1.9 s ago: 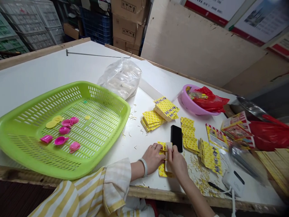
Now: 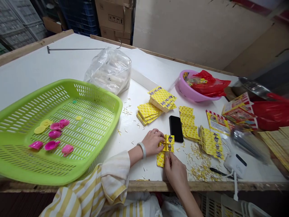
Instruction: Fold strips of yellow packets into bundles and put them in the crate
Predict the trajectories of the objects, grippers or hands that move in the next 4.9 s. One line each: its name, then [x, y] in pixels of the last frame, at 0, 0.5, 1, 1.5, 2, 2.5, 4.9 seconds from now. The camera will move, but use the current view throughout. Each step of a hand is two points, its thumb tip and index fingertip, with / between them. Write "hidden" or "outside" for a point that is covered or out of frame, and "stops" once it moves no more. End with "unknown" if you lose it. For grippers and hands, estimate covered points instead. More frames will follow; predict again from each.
left hand: [164, 145]/[166, 142] [163, 145]/[165, 142] [163, 155]/[166, 145] [162, 153]/[163, 151] [163, 153]/[164, 151] [161, 150]/[165, 148] [184, 153]/[191, 146]
right hand: [167, 156]/[165, 159] [177, 150]/[172, 143] [175, 148]/[171, 142] [170, 156]/[168, 154] [171, 157]/[165, 153] [169, 154]/[164, 148] unknown

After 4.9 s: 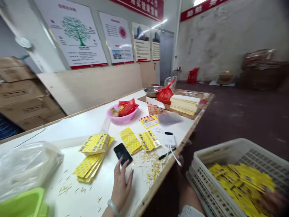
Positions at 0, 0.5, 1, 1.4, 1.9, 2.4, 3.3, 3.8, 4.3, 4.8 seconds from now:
yellow patterned backing card: [131, 140] [131, 140] [131, 140] [124, 146] [122, 172] [121, 174] [123, 194] [119, 200] [114, 193] [117, 189]
left hand: [130, 172]/[129, 162] [117, 178]/[118, 168] [113, 178]/[114, 165] [109, 170]/[117, 164] [113, 173]/[119, 171] [114, 171]/[120, 166] [113, 172]/[119, 174] [117, 172]/[125, 170] [106, 171]/[102, 164] [111, 174]/[108, 162]

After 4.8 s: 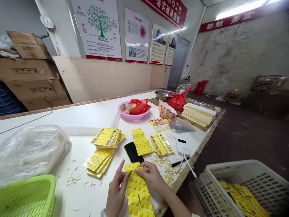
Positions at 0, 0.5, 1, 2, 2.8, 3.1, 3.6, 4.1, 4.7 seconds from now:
yellow patterned backing card: [138, 193] [137, 193] [132, 183] [132, 187] stops
yellow strip with purple print: [161, 144] [161, 144] [161, 144] [122, 172] [123, 176] [127, 173] [127, 176] [132, 178] [138, 168]
left hand: [128, 174]/[122, 160] [128, 172]/[128, 175] [121, 171]/[116, 167] [112, 176]/[120, 160] [112, 172]/[127, 164] [118, 172]/[123, 181] [120, 171]/[127, 180] [126, 176]/[130, 188] [127, 176]/[121, 174]
right hand: [137, 171]/[139, 169] [152, 155]/[153, 155] [161, 147]/[164, 143] [118, 185]/[121, 172] [128, 187]/[124, 176] [124, 193]/[127, 179] [129, 191]/[130, 177] [131, 182]/[131, 181] [134, 162]/[139, 167]

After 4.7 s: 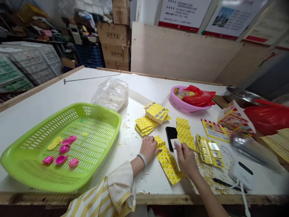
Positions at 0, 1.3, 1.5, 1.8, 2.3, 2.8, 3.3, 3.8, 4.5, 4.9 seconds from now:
yellow patterned backing card: [168, 162] [166, 168] [168, 169] [164, 159] [163, 161] [165, 161] [163, 160] [165, 160] [166, 155] [168, 160]
yellow strip with purple print: [177, 152] [167, 155] [162, 148] [163, 146] [166, 151] [170, 156] [167, 154] [167, 154] [167, 156] [168, 160]
left hand: [162, 150]/[156, 145] [163, 155]/[161, 151] [171, 169]/[162, 158] [164, 157]/[160, 160] [164, 158]/[164, 154] [164, 159]/[163, 157] [164, 158]/[163, 157] [163, 159]/[165, 158] [167, 165]/[167, 153] [160, 163]/[166, 154]
right hand: [176, 145]/[179, 152] [161, 145]/[162, 147] [161, 144]/[163, 146] [162, 143]/[163, 145] [166, 151]/[163, 149] [170, 158]/[174, 156] [168, 159]/[170, 167] [168, 164]/[165, 166] [165, 174]/[162, 171] [173, 166]/[172, 158]

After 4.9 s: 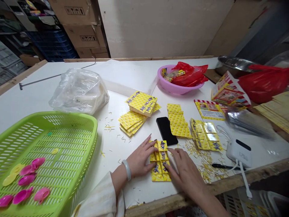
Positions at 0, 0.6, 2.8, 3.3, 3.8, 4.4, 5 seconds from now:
yellow patterned backing card: [178, 121] [178, 121] [178, 121] [178, 121] [178, 121] [166, 156] [148, 161]
left hand: [154, 163]/[159, 152] [155, 161]/[158, 160] unknown
right hand: [168, 164]/[166, 155] [166, 167]/[159, 166] unknown

